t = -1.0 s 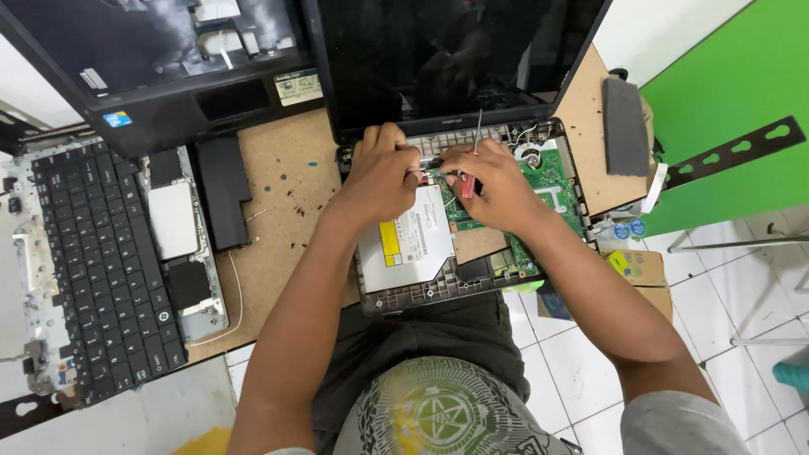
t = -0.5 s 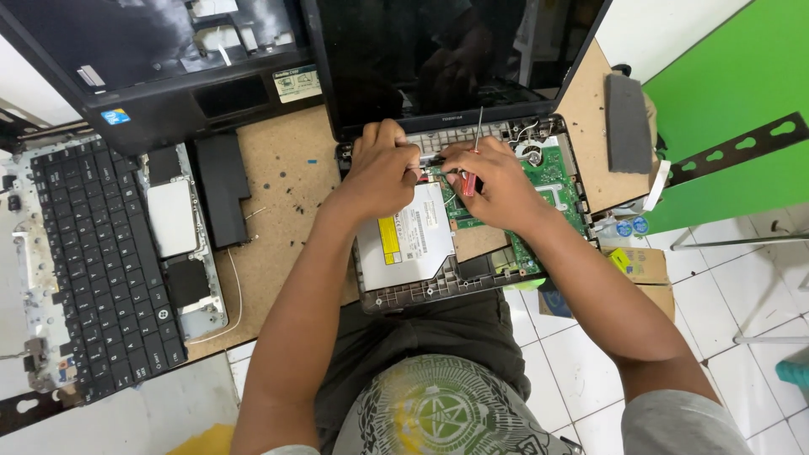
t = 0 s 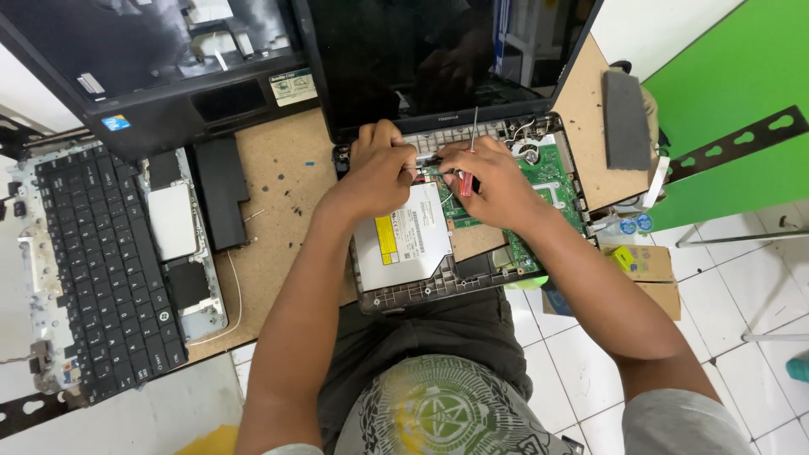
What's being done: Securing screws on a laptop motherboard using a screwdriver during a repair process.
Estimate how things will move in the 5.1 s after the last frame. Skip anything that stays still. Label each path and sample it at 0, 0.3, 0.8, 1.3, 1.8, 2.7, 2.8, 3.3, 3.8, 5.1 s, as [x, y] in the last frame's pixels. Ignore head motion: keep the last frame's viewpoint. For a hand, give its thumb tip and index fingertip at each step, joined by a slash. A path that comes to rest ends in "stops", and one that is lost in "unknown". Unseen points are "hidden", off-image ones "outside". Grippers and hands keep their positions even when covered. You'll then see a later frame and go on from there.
left hand: [407, 176]/[398, 182] [409, 173]/[399, 180] [419, 167]/[410, 171] [418, 171]/[408, 166] [413, 173]/[407, 170] [402, 163]/[401, 172] [408, 155]/[406, 166] [412, 183]/[408, 186] stops

